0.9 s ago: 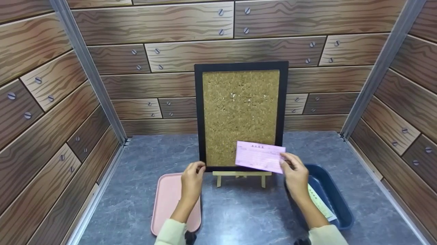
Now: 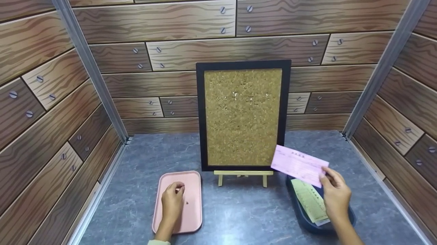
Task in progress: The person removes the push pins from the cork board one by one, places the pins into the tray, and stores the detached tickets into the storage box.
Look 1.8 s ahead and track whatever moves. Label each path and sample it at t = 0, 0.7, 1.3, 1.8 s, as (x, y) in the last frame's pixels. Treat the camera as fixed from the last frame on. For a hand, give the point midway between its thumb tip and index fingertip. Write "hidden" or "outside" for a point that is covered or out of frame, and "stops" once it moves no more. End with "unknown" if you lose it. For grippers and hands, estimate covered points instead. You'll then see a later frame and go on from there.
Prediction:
pink paper ticket: (299, 165) (314, 180) (316, 187) (318, 193)
small push pin: (178, 190) (175, 198) (176, 198) (179, 201)
left hand: (192, 187) (189, 195) (188, 198) (186, 198)
right hand: (325, 172) (339, 187) (342, 194) (340, 195)

